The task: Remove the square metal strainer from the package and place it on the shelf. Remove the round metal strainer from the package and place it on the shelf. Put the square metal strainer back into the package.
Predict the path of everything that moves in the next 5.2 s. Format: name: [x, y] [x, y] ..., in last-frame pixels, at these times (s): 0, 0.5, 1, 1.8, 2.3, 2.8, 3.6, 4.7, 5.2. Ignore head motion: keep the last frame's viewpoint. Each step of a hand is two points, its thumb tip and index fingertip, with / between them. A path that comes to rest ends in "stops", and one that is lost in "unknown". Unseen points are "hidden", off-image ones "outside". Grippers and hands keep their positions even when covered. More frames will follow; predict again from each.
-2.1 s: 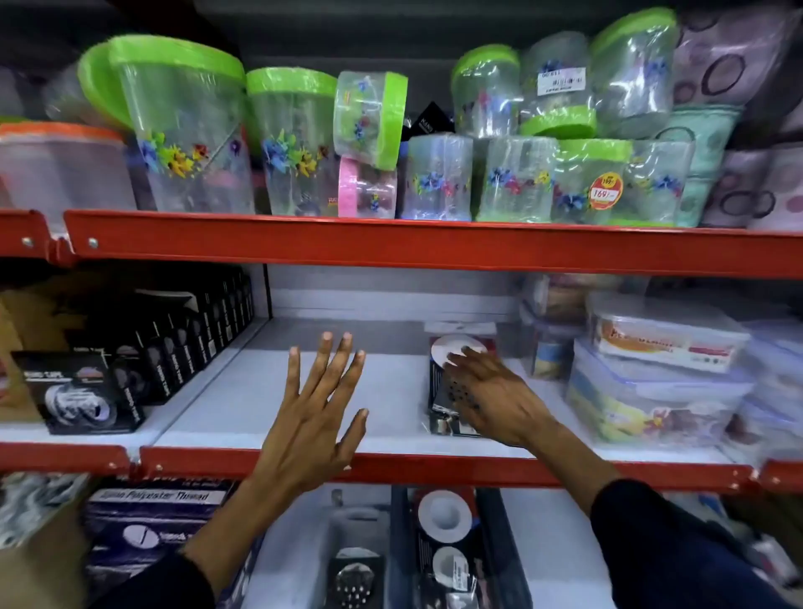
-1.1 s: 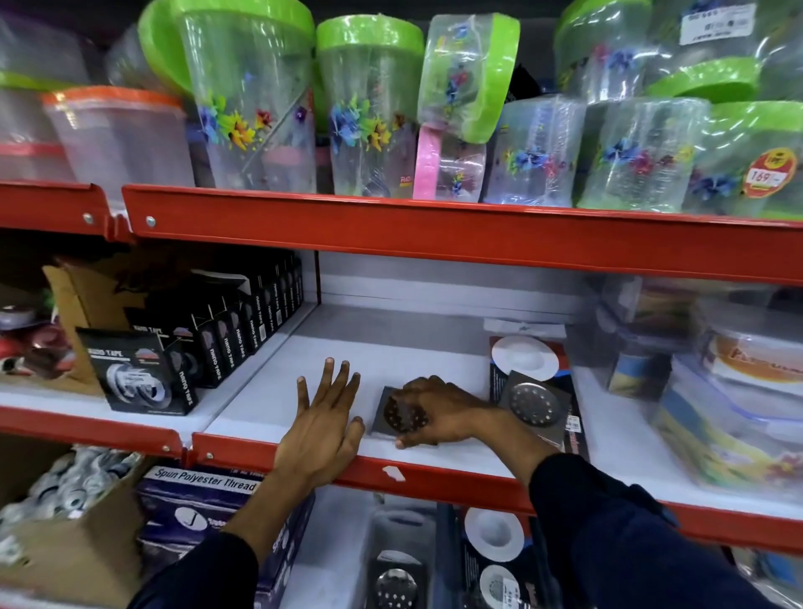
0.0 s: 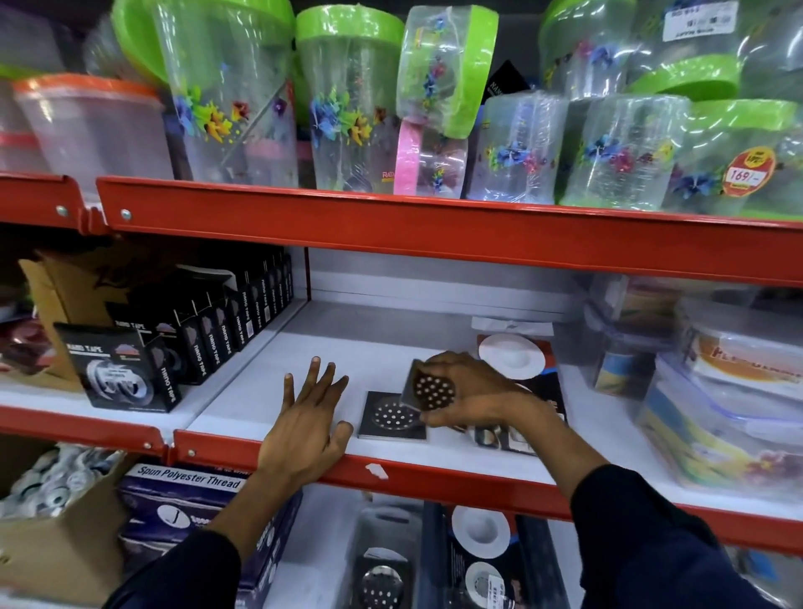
square metal strainer with round perforated centre: [432, 389] [390, 410] [412, 417] [412, 417] [412, 417] [395, 401] [381, 572] [371, 595] [371, 595]
packaged white strainer set: [518, 387] [518, 387] [518, 387] [523, 405] stops
left hand: [345, 420]/[344, 374] [344, 421]/[341, 371] [428, 406]/[427, 367] [513, 448]/[495, 404] [358, 400]/[354, 361] [331, 404]/[338, 363] [335, 411]/[341, 381] [336, 413]/[341, 381] [337, 412]/[338, 376]
right hand: [425, 423]/[419, 365] [386, 432]/[377, 373] [500, 413]/[530, 359] [560, 476]/[562, 427] [410, 434]/[415, 375] [392, 439]/[401, 364] outside/[380, 533] [378, 438]/[377, 399] [384, 437]/[386, 407]

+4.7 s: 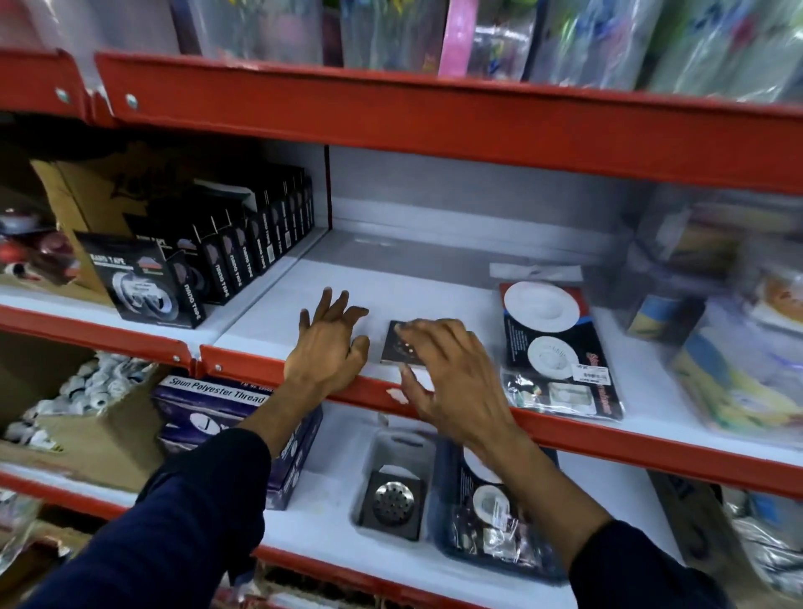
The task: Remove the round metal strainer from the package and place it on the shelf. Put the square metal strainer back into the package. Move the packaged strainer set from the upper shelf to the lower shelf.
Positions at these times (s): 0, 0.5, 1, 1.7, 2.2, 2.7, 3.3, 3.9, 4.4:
square metal drain strainer: [405, 343] [414, 342] [416, 347] [395, 487] [389, 499] [395, 502] stops
packaged white strainer set: [552, 343] [552, 343] [552, 343] [552, 343] [552, 343] [552, 343] [547, 342] [574, 360] [539, 499]
left hand: [358, 339]/[363, 308] [359, 338]/[360, 303] [357, 334]/[359, 305] [354, 340]/[360, 308] [354, 339]/[359, 306] [361, 339]/[363, 309] [486, 347]/[485, 330] [520, 381]/[505, 347] [486, 540]/[472, 520]
right hand: [402, 364]/[402, 325] [406, 365]/[409, 337] [406, 394]/[421, 309] [388, 528]/[396, 462] [382, 521]/[390, 470] [417, 378]/[416, 337] [563, 356]/[600, 331] [629, 401]/[623, 374] [583, 565]/[577, 536]

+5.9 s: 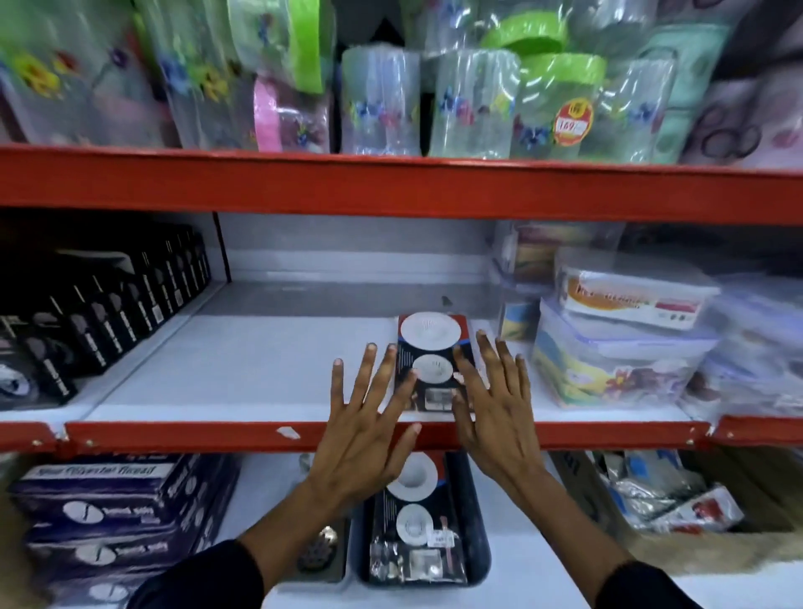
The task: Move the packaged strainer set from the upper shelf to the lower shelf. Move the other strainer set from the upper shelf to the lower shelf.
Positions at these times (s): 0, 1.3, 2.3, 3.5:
packaged white strainer set: [433, 359] [428, 502] [419, 509] [414, 508]
left hand: [416, 423]/[412, 367] [378, 561]/[366, 540] [391, 537]/[387, 544] [316, 571]/[321, 581]
right hand: [460, 389]/[459, 348] [478, 559]/[490, 541] [460, 537]/[454, 520] [417, 574]/[399, 573]

